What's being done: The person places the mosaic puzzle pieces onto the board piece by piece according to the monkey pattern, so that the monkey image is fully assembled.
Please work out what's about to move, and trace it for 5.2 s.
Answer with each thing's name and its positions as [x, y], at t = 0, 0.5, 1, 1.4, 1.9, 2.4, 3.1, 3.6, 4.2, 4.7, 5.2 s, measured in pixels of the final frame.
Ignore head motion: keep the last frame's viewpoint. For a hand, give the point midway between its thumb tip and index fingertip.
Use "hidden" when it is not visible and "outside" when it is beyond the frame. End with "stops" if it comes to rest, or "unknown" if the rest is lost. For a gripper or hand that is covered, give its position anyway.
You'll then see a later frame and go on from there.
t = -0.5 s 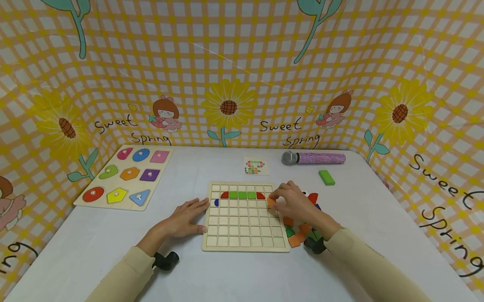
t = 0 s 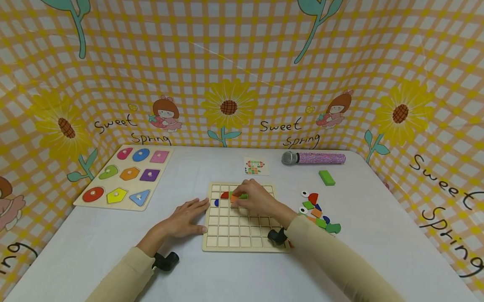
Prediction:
orange square tile: [234, 200] [224, 200] stops
white eye tile: [305, 194] [305, 194] [305, 194] [305, 194] [305, 194] [305, 194] [305, 193] [303, 195] [291, 193] [256, 200] [234, 199]
right hand: [246, 199] [236, 199] [236, 201] [236, 202] [237, 201] [281, 189] [316, 193] [315, 195] [303, 194] [268, 201] [246, 200]

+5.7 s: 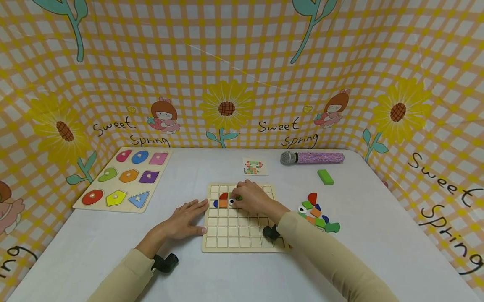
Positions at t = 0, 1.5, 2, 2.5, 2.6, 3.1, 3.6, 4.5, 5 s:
white eye tile: [301, 210] [301, 210] [301, 210] [301, 209] [301, 210] [301, 208] [275, 203] [252, 202] [251, 202]
right hand: [244, 202] [286, 198] [312, 204] [314, 207] [314, 207] [312, 208] [288, 204] [264, 201] [264, 202]

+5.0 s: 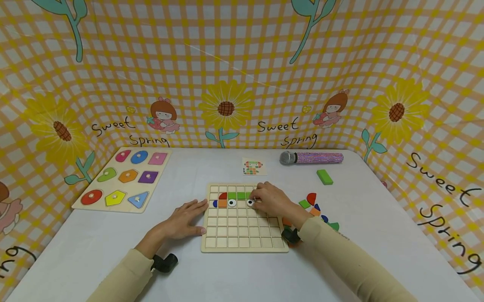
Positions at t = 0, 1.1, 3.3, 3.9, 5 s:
orange square tile: [286, 222] [286, 222] [263, 204] stops
right hand: [263, 202] [285, 207] [279, 202] [276, 201] [294, 195]

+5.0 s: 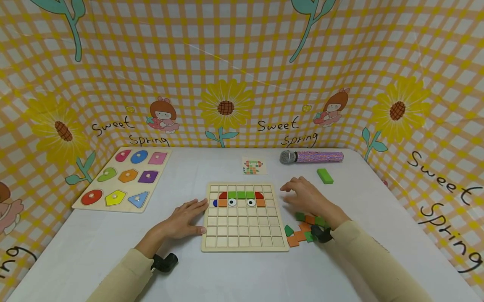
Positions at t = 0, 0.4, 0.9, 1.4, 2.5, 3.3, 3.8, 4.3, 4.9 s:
red quarter-circle tile: [312, 194] [312, 194] [312, 194] [310, 194] [297, 197] [281, 202] [286, 201] stops
right hand: [294, 194] [314, 193] [326, 193] [322, 193] [309, 197] [293, 201] [299, 200] [320, 201] [335, 207]

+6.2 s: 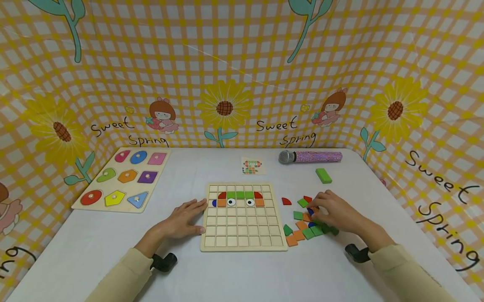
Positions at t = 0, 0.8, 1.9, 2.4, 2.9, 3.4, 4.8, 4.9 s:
blue semicircle tile: [310, 211] [269, 201] stops
red quarter-circle tile: [307, 199] [307, 199] [307, 199] [307, 199] [307, 199] [307, 199] [281, 197] [272, 200]
right hand: [320, 211] [280, 200] [278, 202] [294, 195] [319, 195] [321, 199] [296, 197] [287, 199]

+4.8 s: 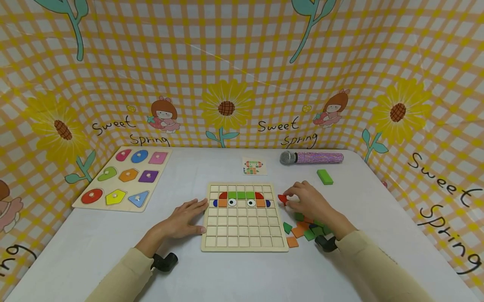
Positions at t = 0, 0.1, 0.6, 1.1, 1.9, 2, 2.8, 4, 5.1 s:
red quarter-circle tile: [282, 198] [274, 200] [237, 206] [223, 209] stops
light green square tile: [304, 204] [304, 204] [304, 204] [304, 204] [304, 204] [304, 204] [304, 204] [304, 204] [280, 205]
right hand: [297, 198] [289, 200] [253, 206] [238, 209] [238, 210] [238, 210] [266, 206] [316, 202] [294, 205]

